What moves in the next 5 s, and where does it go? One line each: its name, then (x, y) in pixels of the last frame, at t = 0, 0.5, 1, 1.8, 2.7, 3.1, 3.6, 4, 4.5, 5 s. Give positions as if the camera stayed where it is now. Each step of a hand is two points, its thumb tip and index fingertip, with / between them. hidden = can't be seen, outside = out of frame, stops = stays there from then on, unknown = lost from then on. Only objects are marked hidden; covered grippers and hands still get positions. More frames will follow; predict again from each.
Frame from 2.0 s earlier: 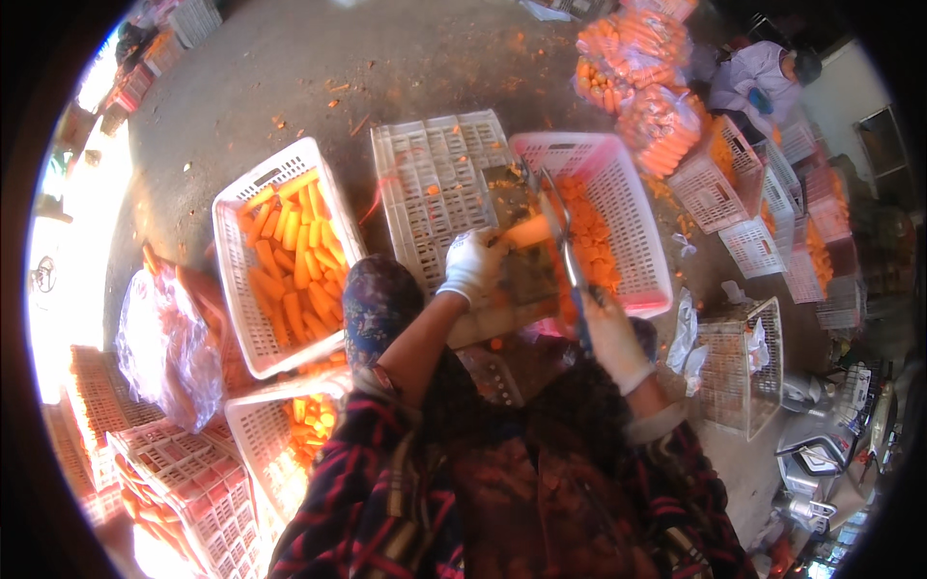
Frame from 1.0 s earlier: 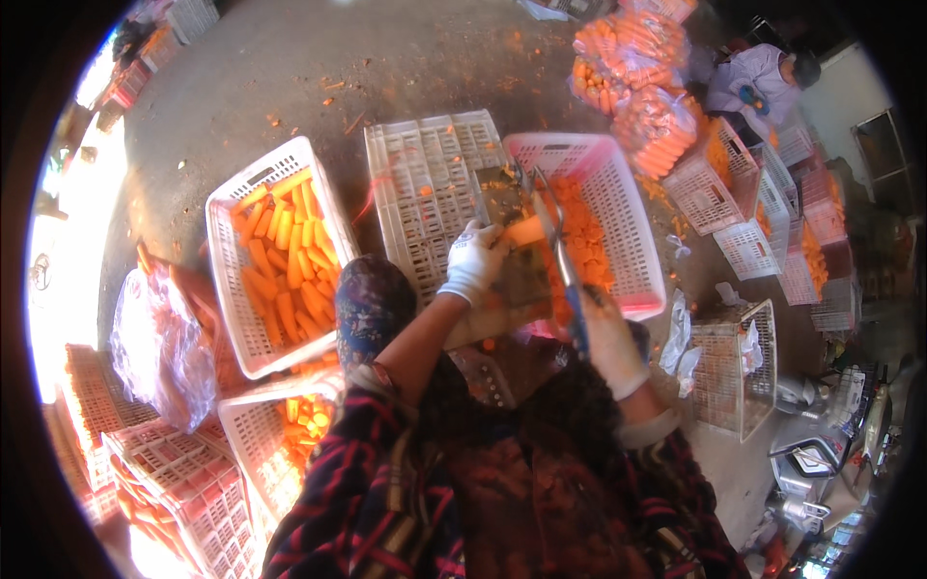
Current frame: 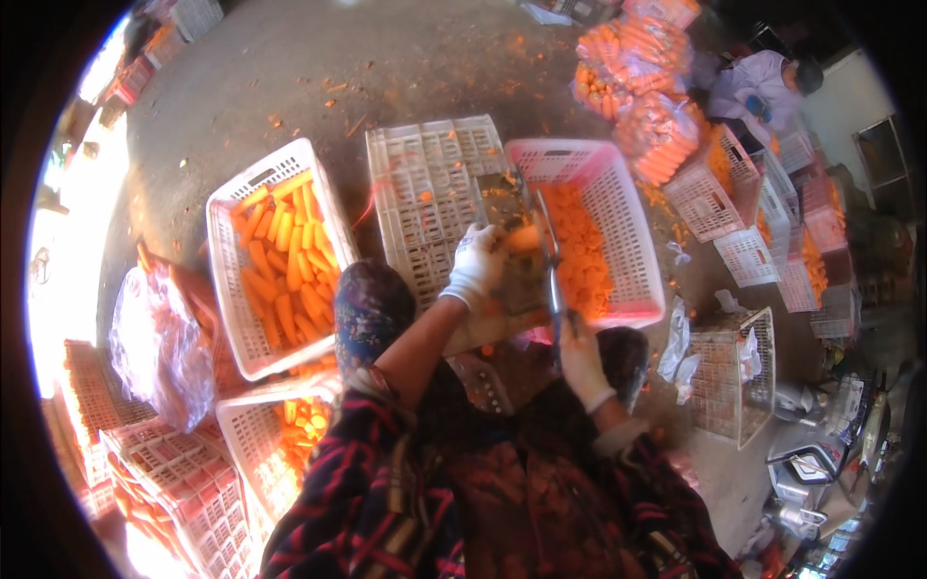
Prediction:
lever slicer blade with blue handle: (552, 275) (549, 281) (549, 282) (562, 269) (559, 269) (555, 275) (560, 267) (556, 277) (563, 284) (580, 286)
left hand: (507, 248)/(501, 236) (510, 248)/(504, 234) (511, 249)/(504, 237) (509, 245)/(504, 235) (506, 241)/(507, 231) (509, 243)/(507, 231) (517, 241)/(515, 232) (519, 242)/(521, 220) (283, 388)/(276, 376) (296, 218)/(295, 215)
right hand: (564, 312)/(562, 312) (556, 314)/(557, 310) (555, 318)/(556, 313) (569, 316)/(563, 305) (572, 305)/(562, 311) (569, 311)/(561, 312) (575, 307)/(565, 307) (559, 317)/(554, 317) (569, 319)/(562, 317) (574, 347)/(583, 329)

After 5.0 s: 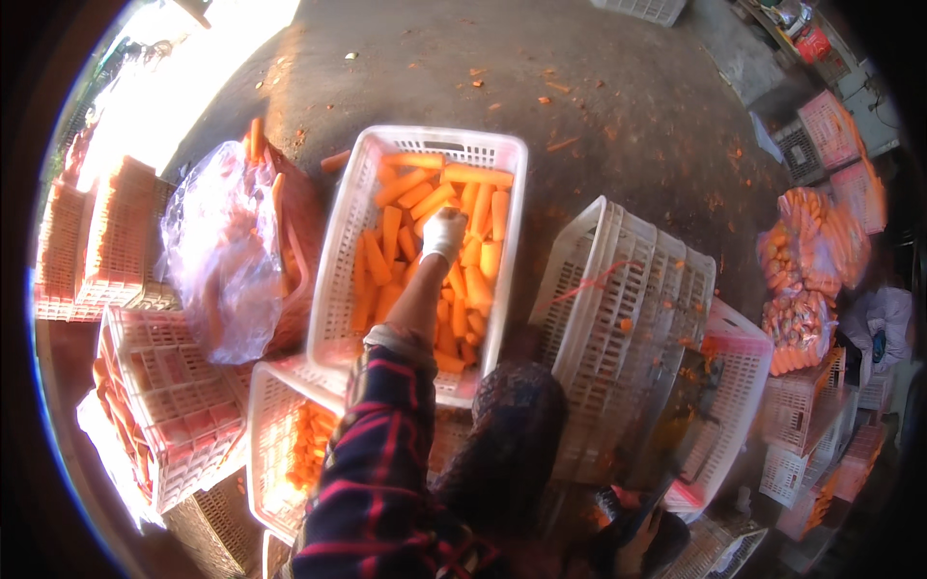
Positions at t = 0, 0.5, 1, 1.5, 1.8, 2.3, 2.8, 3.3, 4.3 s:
lever slicer blade with blue handle: (675, 466) (671, 467) (667, 468) (671, 464) (690, 486) (666, 465) (666, 466) (670, 470) (678, 473)
peeled carrot: (477, 175) (483, 165) (496, 206) (654, 441) (668, 448) (669, 442) (670, 442) (673, 445) (670, 435)
left hand: (461, 215)/(460, 210) (476, 158)/(477, 164) (489, 212)/(509, 207) (625, 432)/(636, 406) (633, 434)/(647, 412) (632, 427)/(650, 406) (635, 429)/(651, 408) (641, 432)/(660, 411) (646, 423)/(657, 402)
right hand: (635, 513)/(651, 500) (617, 522)/(639, 507) (639, 506)/(646, 497) (661, 499)/(653, 491) (685, 514)/(672, 508) (650, 498)/(643, 491) (649, 499)/(642, 492) (653, 504)/(650, 492) (655, 511)/(654, 498)

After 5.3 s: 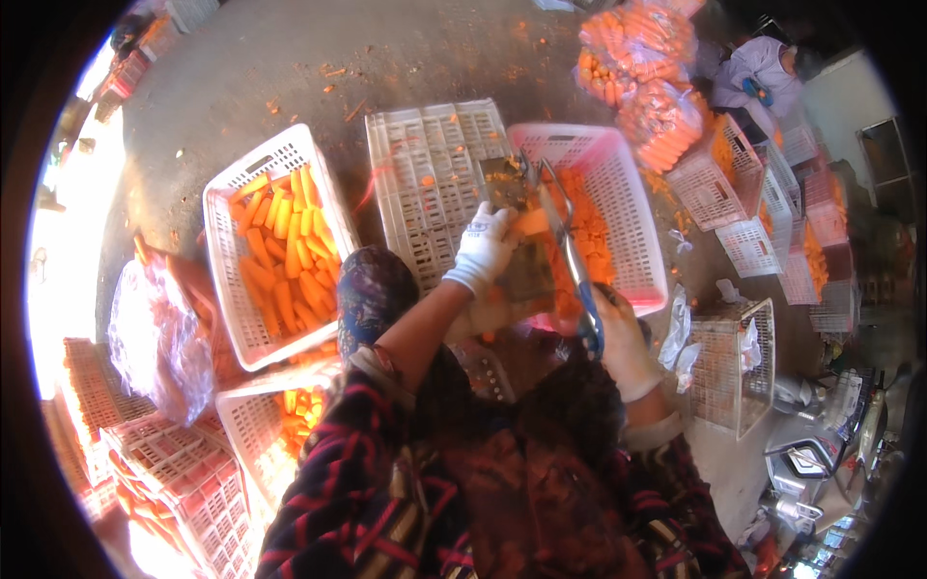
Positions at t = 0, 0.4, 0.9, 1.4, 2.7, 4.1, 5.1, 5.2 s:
lever slicer blade with blue handle: (572, 256) (556, 269) (562, 264) (560, 270) (570, 260) hidden (578, 276) (574, 281)
peeled carrot: hidden hidden hidden hidden hidden hidden (299, 159) (354, 131)
left hand: (517, 232)/(513, 214) (500, 226)/(493, 216) (505, 227)/(499, 224) (508, 221)/(502, 221) (523, 226)/(515, 219) (328, 193)/(329, 198) (306, 172)/(305, 169) (342, 163)/(342, 155)
right hand: (580, 298)/(571, 300) (559, 304)/(561, 301) (567, 302)/(568, 299) (565, 305)/(566, 301) (576, 301)/(569, 303) (592, 355)/(598, 332) (571, 333)/(571, 321) (572, 319)/(567, 315)

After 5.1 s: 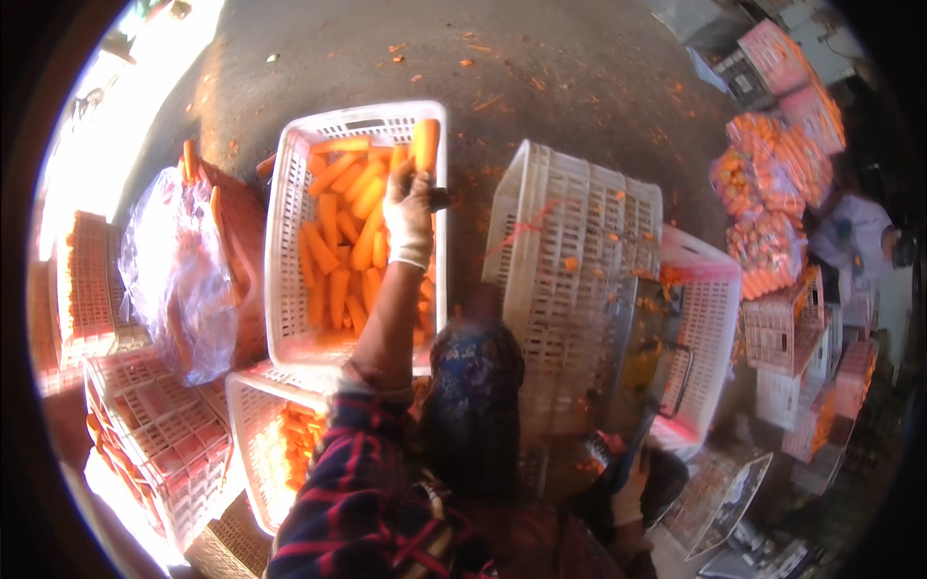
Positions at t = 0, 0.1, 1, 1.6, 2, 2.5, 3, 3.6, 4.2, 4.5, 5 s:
lever slicer blade with blue handle: (652, 405) (647, 410) (652, 409) (642, 400) (650, 409) (647, 406) (645, 404) (652, 408) (674, 415) (650, 410) (658, 411)
peeled carrot: (424, 152) (521, 169) (638, 367) (640, 363) (645, 363) (645, 362) (647, 360) (643, 361) (651, 356) (648, 351) (648, 349)
left hand: (428, 174)/(426, 166) (491, 204)/(492, 188) (611, 374)/(622, 356) (616, 369)/(626, 352) (622, 372)/(633, 356) (626, 368)/(636, 351) (629, 366)/(638, 352) (630, 363)/(636, 346) (637, 357)/(644, 344) stops
right hand: (622, 454)/(626, 442) (629, 444)/(625, 436) (638, 448)/(630, 441) (629, 437)/(628, 425) (642, 447)/(638, 435) (635, 442)/(631, 432) (634, 437)/(626, 431) (634, 453)/(635, 438) (658, 462)/(649, 447) (639, 448)/(633, 435) (638, 459)/(639, 440)

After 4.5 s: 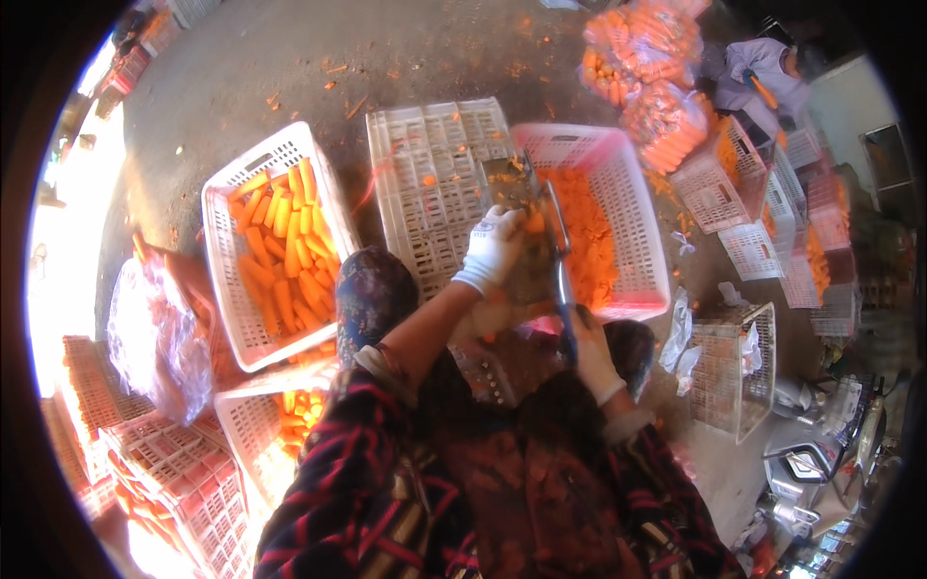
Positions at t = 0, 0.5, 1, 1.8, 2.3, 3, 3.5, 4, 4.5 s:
lever slicer blade with blue handle: (562, 272) (567, 268) (554, 267) (587, 276) (609, 288) (577, 281) (569, 265) (567, 273) (563, 270)
peeled carrot: hidden hidden hidden hidden hidden (305, 153) (510, 236) (520, 235) (518, 231)
left hand: (521, 228)/(522, 217) (527, 226)/(526, 220) (532, 226)/(534, 211) (307, 265)/(309, 265) (320, 191)/(310, 198) (302, 187)/(306, 181) (481, 253)/(478, 241) (487, 251)/(487, 241) (489, 245)/(489, 239)
right hand: (569, 312)/(563, 306) (570, 322)/(568, 306) (562, 307)/(558, 305) (578, 332)/(582, 315) (572, 370)/(599, 345) (579, 324)/(569, 323) (578, 309)/(570, 300) (569, 310)/(567, 302) (567, 307)/(566, 308)

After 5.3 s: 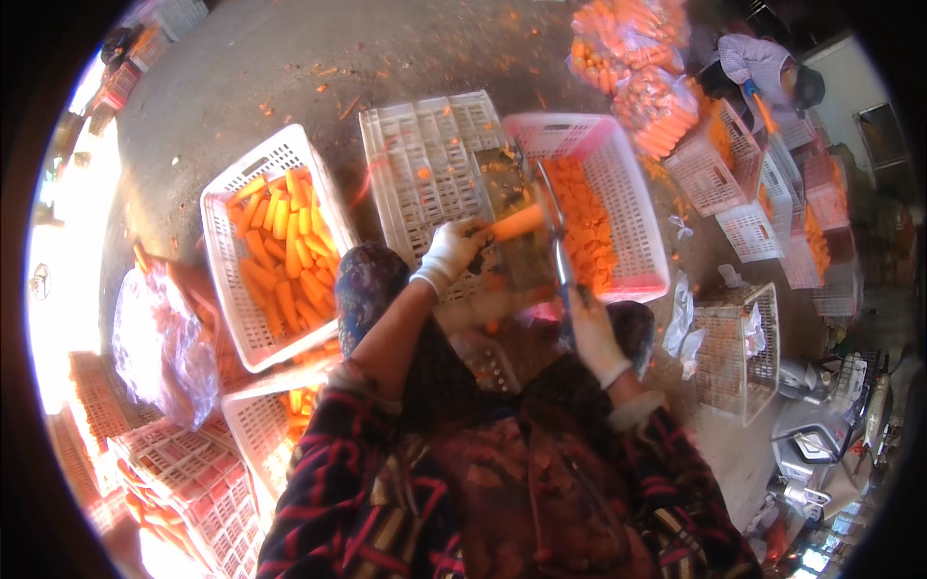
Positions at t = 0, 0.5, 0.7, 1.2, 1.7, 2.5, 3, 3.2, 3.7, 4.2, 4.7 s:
peeled carrot: (513, 224) (513, 223) (509, 222) (512, 220) (521, 219) (520, 216) (527, 212) stops
left hand: (487, 233)/(489, 228) (491, 230)/(492, 224) (490, 231)/(489, 226) (495, 229)/(489, 224) (504, 226)/(496, 221) (509, 224)/(500, 214) (516, 219)/(507, 209) (512, 217)/(504, 207) (512, 215)/(504, 206) (510, 212)/(509, 205) (521, 216)/(519, 204)

